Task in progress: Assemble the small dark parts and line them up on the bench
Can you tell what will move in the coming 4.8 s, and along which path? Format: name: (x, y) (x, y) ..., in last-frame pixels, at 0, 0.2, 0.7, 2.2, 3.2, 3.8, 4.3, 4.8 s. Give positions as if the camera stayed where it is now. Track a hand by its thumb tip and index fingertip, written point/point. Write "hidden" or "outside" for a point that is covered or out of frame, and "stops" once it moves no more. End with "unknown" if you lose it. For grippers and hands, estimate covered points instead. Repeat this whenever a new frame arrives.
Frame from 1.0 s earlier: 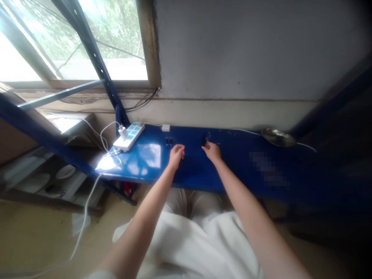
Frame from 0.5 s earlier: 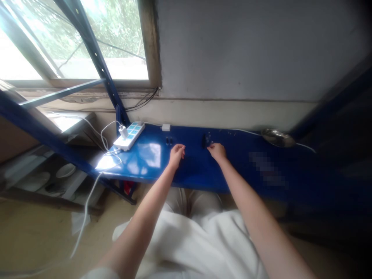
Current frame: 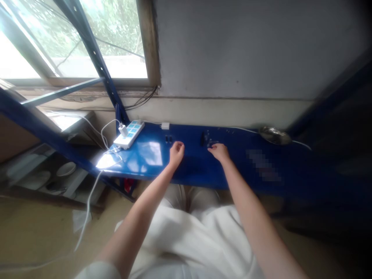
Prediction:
small dark sleeve: (170, 139) hidden hidden (187, 127) (181, 130) (183, 125) (182, 128) (201, 120)
small metal screw: (170, 143) hidden hidden hidden (192, 131) (187, 127) (186, 128) hidden
left hand: (182, 146)/(183, 145) (175, 145)/(173, 138) (172, 142)/(169, 134) (190, 125)/(189, 130) (182, 126)/(181, 138) (186, 128)/(184, 134) (183, 127)/(182, 134) (179, 136)/(179, 139)
right hand: (208, 149)/(210, 147) (208, 150)/(209, 148) (195, 149)/(194, 148) (202, 119)/(202, 135) (193, 131)/(193, 132) (191, 130)/(190, 132) (183, 135)/(184, 136) (198, 124)/(199, 127)

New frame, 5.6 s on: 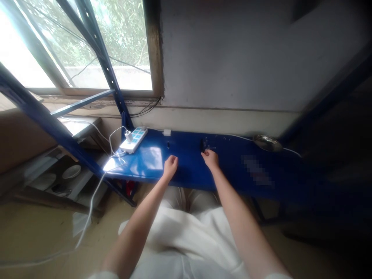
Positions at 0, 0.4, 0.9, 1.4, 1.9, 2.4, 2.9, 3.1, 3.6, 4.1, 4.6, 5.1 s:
small dark sleeve: (169, 145) (169, 145) (169, 145) (169, 145) (169, 145) (169, 145) (169, 144) (178, 138) (191, 136) (190, 137) (186, 135) (188, 134)
small metal screw: (169, 149) (169, 149) (169, 149) (169, 149) (169, 149) (174, 145) (179, 141) (182, 139) (189, 139) (198, 139) (197, 137) (195, 140)
left hand: (177, 158)/(178, 161) (177, 159)/(178, 161) (178, 159)/(178, 162) (178, 159)/(178, 162) (167, 155)/(167, 154) (169, 140)/(168, 135) (168, 146)/(170, 145) (176, 134)/(178, 137) (192, 133)/(194, 135) (188, 134)/(191, 136) (184, 132)/(187, 134) (186, 132)/(187, 132)
right hand: (202, 154)/(202, 154) (201, 153)/(201, 154) (201, 154)/(201, 155) (206, 155)/(206, 155) (205, 153)/(206, 155) (205, 155)/(206, 154) (212, 150)/(211, 149) (206, 137)/(205, 139) unknown

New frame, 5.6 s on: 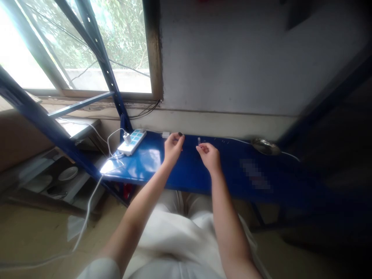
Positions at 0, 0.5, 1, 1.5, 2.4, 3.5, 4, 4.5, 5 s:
small dark sleeve: (180, 135) (197, 154) (200, 157) (199, 157) (197, 157) (191, 144) (190, 148) (186, 147) (170, 148)
small metal screw: (199, 141) (206, 154) (206, 158) (205, 160) (205, 160) (197, 149) (193, 149) (189, 149) hidden
left hand: (185, 136)/(183, 137) (198, 155)/(196, 154) (200, 158)/(199, 157) (200, 160)/(198, 159) (196, 159)/(196, 158) (190, 145)/(192, 143) (191, 147)/(191, 146) (191, 149)/(187, 152) (171, 151)/(171, 151)
right hand: (197, 146)/(198, 147) (207, 154)/(207, 154) (206, 159)/(206, 160) (205, 160)/(205, 160) (205, 161)/(206, 160) (198, 152)/(197, 154) (193, 151)/(193, 151) (188, 150)/(189, 151) (193, 150)/(192, 149)

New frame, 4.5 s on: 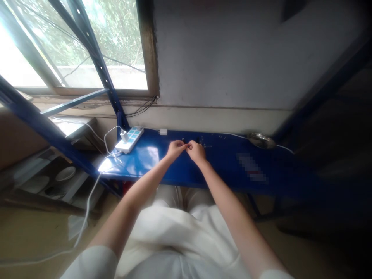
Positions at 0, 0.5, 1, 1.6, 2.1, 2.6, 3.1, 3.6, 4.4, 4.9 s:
small dark sleeve: (198, 149) (198, 149) (198, 149) (198, 149) (198, 149) (197, 149) (192, 147) stops
small metal screw: hidden hidden hidden (203, 151) (204, 152) (203, 152) (202, 152) (195, 151) stops
small dark sleeve: (184, 143) (168, 145) stops
small metal screw: (187, 145) hidden hidden (169, 147) stops
left hand: (189, 145)/(185, 148) (169, 147)/(169, 147) (170, 147)/(169, 148) (191, 153)/(191, 141) (196, 156)/(199, 148) (195, 152)/(196, 151) (192, 148)/(192, 147) (191, 146)/(190, 144) (189, 145)/(190, 144) (190, 149)/(190, 147)
right hand: (186, 146)/(187, 147) (191, 146)/(190, 145) (201, 143)/(199, 142) (209, 152)/(209, 150) (204, 154)/(204, 152) (202, 153)/(203, 152) (203, 153)/(203, 153) (196, 152)/(195, 153) (194, 153)/(193, 154) (193, 153)/(193, 155)

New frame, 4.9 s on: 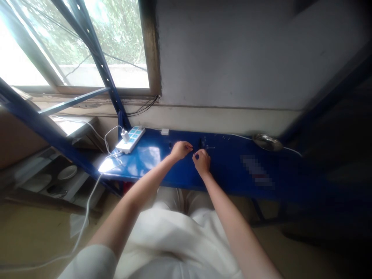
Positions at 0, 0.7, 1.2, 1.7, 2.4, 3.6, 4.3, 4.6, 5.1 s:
small dark sleeve: (192, 147) (192, 150) (174, 141) (173, 143) (174, 143) hidden (174, 144) stops
small metal screw: (194, 153) (192, 153) (175, 145) (174, 147) stops
small dark sleeve: (200, 147) (200, 147) (200, 147) (200, 147) (200, 147) (200, 147) (200, 147) (197, 148) (191, 147)
left hand: (192, 150)/(192, 148) (191, 151)/(192, 151) (174, 140)/(175, 140) (173, 143)/(174, 143) (173, 142)/(174, 143) (181, 141)/(181, 139) (198, 151)/(201, 145) (197, 151)/(196, 152) (190, 149)/(191, 147)
right hand: (195, 155)/(195, 156) (192, 155)/(192, 156) (193, 156)/(192, 154) (194, 156)/(193, 155) (195, 156)/(193, 155) (202, 156)/(200, 155) (205, 156)/(202, 154) (215, 153)/(214, 149) (210, 150)/(207, 148)

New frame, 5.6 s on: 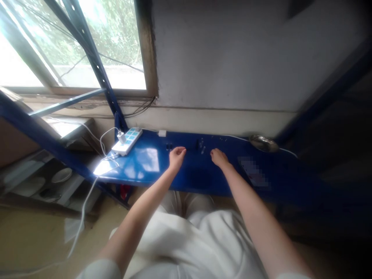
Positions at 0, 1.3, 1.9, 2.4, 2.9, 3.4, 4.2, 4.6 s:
small dark sleeve: (185, 150) (183, 151) (181, 145) (184, 146) (187, 137) (178, 145) (175, 147) (175, 146)
small metal screw: (212, 152) (220, 153) (194, 143) (191, 146) (190, 140) (178, 149) (175, 151) (175, 150)
left hand: (186, 150)/(185, 149) (184, 151)/(183, 150) (181, 145)/(180, 143) (184, 145)/(183, 145) (189, 137)/(188, 137) (176, 146)/(180, 147) stops
right hand: (212, 154)/(210, 155) (220, 156)/(219, 154) (199, 143)/(200, 143) (193, 144)/(195, 145) (193, 142)/(194, 143) (215, 149)/(214, 146) (210, 153)/(209, 150) (210, 154)/(209, 151)

